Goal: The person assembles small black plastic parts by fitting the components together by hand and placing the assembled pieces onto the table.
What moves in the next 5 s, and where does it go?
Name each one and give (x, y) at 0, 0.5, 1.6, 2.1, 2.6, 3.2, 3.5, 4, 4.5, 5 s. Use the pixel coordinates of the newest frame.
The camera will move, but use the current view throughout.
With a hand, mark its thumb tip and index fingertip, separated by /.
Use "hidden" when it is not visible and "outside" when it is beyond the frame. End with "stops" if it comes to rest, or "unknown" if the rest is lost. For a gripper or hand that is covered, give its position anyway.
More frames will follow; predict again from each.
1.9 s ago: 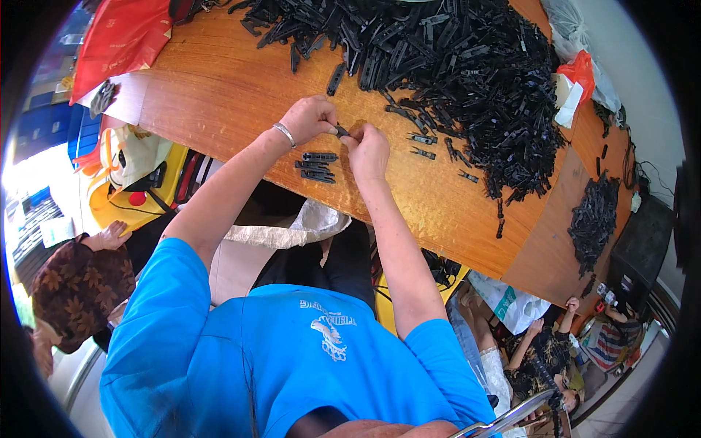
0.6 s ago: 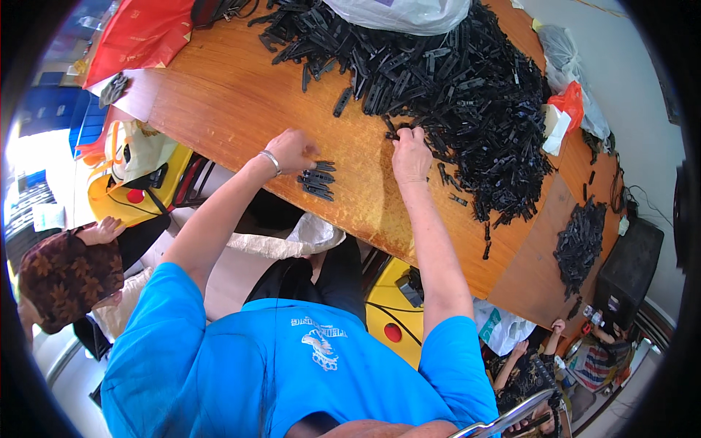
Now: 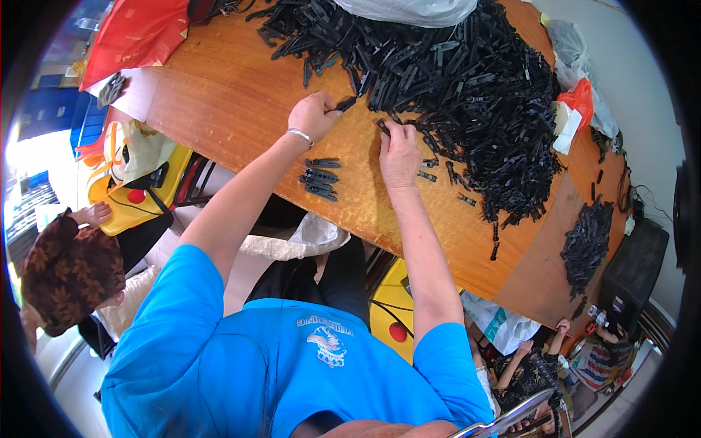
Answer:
long black plastic clip body: (344, 105) (331, 144) (344, 145) (342, 146) (338, 147) (336, 180) hidden hidden hidden hidden
small black plastic insert: (383, 128) (344, 143) (349, 147) hidden hidden hidden hidden hidden hidden hidden
left hand: (338, 114)/(327, 109) (318, 144)/(315, 142) (334, 143)/(329, 134) (330, 148)/(324, 139) (328, 151)/(323, 140) (328, 178)/(325, 166) (299, 185)/(291, 166) (309, 202)/(296, 172) (260, 228)/(253, 207) (239, 222)/(240, 216)
right hand: (384, 133)/(388, 124) (348, 141)/(349, 140) (348, 149)/(361, 154) (350, 149)/(357, 162) (347, 156)/(355, 165) (343, 181)/(347, 173) (345, 173)/(351, 166) (322, 174)/(324, 164) (332, 226)/(336, 216) (384, 254)/(382, 256)

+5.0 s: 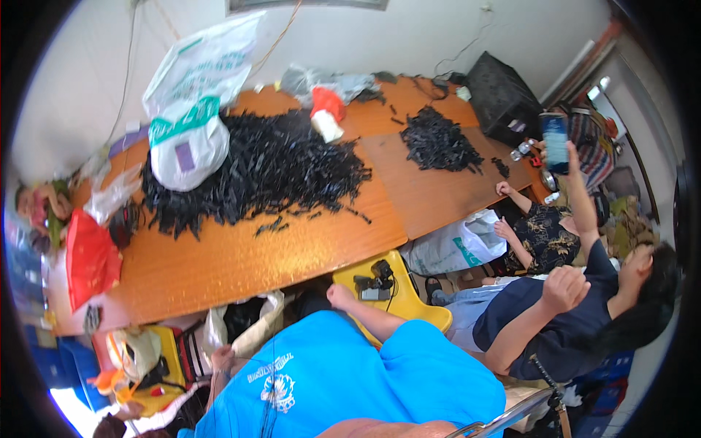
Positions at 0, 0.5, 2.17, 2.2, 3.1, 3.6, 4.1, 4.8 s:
left hand: (230, 349)/(229, 347) (232, 336)/(231, 331) (241, 356)/(239, 352) (241, 356)/(239, 351) (232, 294)/(230, 291) (227, 227)/(217, 223) (226, 244)/(223, 237) (226, 229)/(218, 234)
right hand: (327, 293)/(328, 296) (340, 314)/(341, 314) (306, 317)/(314, 314) (305, 318)/(313, 316) (282, 275)/(283, 274) (266, 235)/(269, 230) (267, 233)/(269, 226) (268, 229)/(269, 221)

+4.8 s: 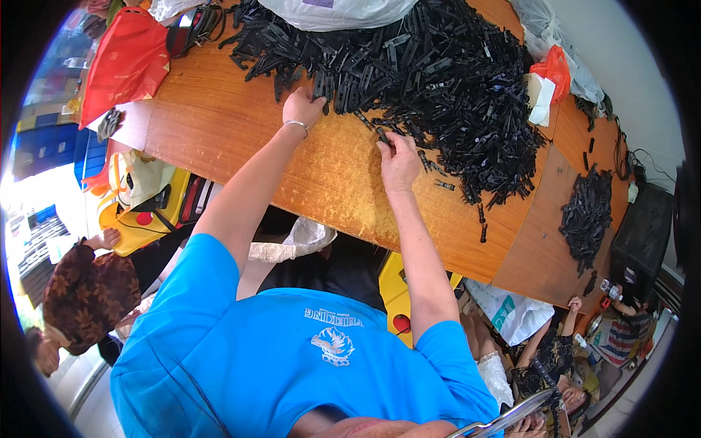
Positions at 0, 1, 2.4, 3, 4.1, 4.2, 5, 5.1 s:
long black plastic clip body: (319, 90) (309, 167) (328, 165) (329, 166) (327, 167) (328, 167) (301, 173) (299, 174)
small black plastic insert: (383, 137) (324, 161) (337, 168) (337, 170) hidden hidden hidden hidden
left hand: (324, 100)/(309, 98) (312, 182)/(306, 178) (324, 167)/(316, 161) (326, 169)/(322, 164) (324, 171)/(316, 166) (323, 171)/(316, 165) (294, 173)/(293, 162) (295, 167)/(294, 156)
right hand: (378, 145)/(387, 137) (331, 163)/(333, 160) (337, 171)/(344, 172) (341, 171)/(346, 173) (341, 173)/(349, 174) (339, 175)/(348, 173) (382, 155)/(390, 147) (383, 155)/(390, 148)

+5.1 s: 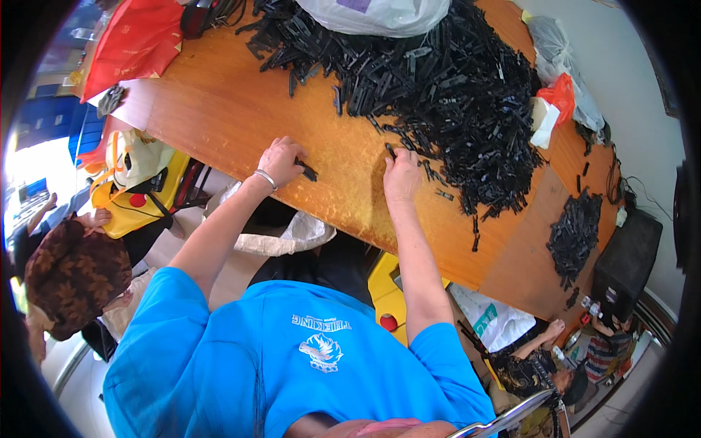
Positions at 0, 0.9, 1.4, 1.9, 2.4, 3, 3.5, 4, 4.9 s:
long black plastic clip body: (338, 101) (334, 148) (338, 154) (337, 157) (330, 167) (321, 155) stops
small black plastic insert: (390, 150) (343, 156) (343, 157) hidden hidden hidden hidden hidden hidden
long black plastic clip body: hidden hidden hidden hidden hidden (337, 93) (334, 122) (337, 141) (334, 146)
small black plastic insert: hidden hidden hidden hidden hidden (366, 125) (340, 139) (342, 146) hidden
left hand: (300, 162)/(299, 151) (334, 153)/(331, 145) (329, 152)/(325, 144) (331, 152)/(326, 145) (325, 173)/(320, 167) (327, 114)/(321, 107) (334, 130)/(327, 131) (326, 141)/(325, 134) (327, 145)/(321, 139)
right hand: (387, 158)/(394, 152) (342, 159)/(345, 153) (343, 160)/(350, 163) (344, 163)/(352, 168) (334, 169)/(340, 170) (366, 132)/(374, 130) (340, 142)/(345, 135) (342, 151)/(346, 154) (340, 151)/(348, 158)

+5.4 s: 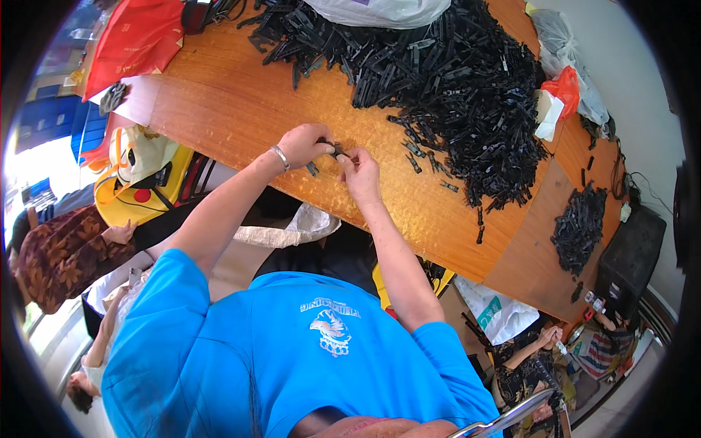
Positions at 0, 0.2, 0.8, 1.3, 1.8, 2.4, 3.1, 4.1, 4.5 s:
long black plastic clip body: hidden hidden hidden hidden (359, 101) (265, 137) (340, 165) (365, 147) (362, 146)
small black plastic insert: hidden hidden hidden (415, 154) (374, 138) (375, 148) (370, 146) (365, 153) hidden
left hand: (331, 150)/(328, 142) (332, 153)/(330, 145) (318, 153)/(317, 143) (326, 111)/(328, 107) (352, 120)/(346, 119) (293, 133)/(289, 132) (341, 159)/(337, 160) (351, 148)/(346, 142) (349, 146)/(345, 140)
right hand: (340, 156)/(344, 158) (344, 157)/(348, 156) (348, 162)/(356, 152) (403, 163)/(410, 161) (376, 146)/(379, 144) (319, 171)/(328, 151) (375, 154)/(379, 146) (364, 155)/(372, 156) (362, 154)/(371, 160)

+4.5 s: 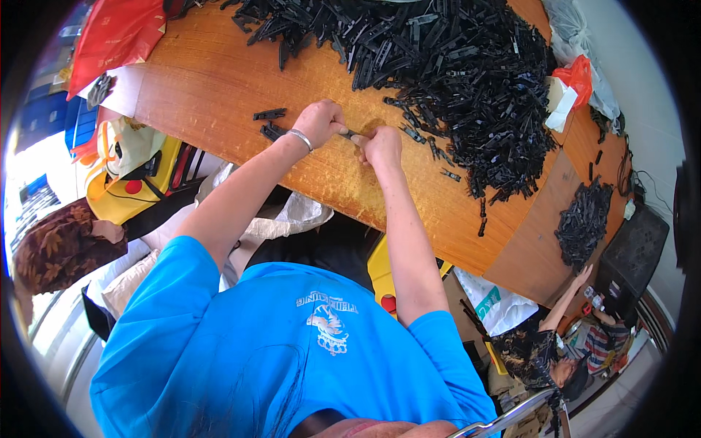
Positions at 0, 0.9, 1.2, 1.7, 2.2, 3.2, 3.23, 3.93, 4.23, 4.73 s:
long black plastic clip body: (349, 134) (316, 149) (308, 123) stops
long black plastic clip body: hidden hidden hidden (356, 64) (357, 105) (357, 139) (356, 139) (351, 137) (357, 149) (294, 137)
small black plastic insert: hidden (413, 132) (406, 133) (383, 131) (361, 137) (363, 143) (363, 143) hidden hidden hidden
left hand: (342, 130)/(337, 122) (309, 142)/(307, 133) (318, 114)/(315, 104) (362, 83)/(352, 73) (345, 108)/(343, 105) (347, 135)/(346, 127) (346, 135)/(345, 127) (346, 136)/(341, 129) (348, 150)/(346, 140) (285, 134)/(292, 123)
right hand: (356, 137)/(366, 144) (379, 147)/(385, 141) (406, 137)/(410, 129) (382, 134)/(390, 125) (369, 136)/(374, 128) (364, 146)/(371, 148) (363, 146)/(370, 148) (359, 147)/(367, 150) (360, 154)/(366, 149) (413, 142)/(420, 139)

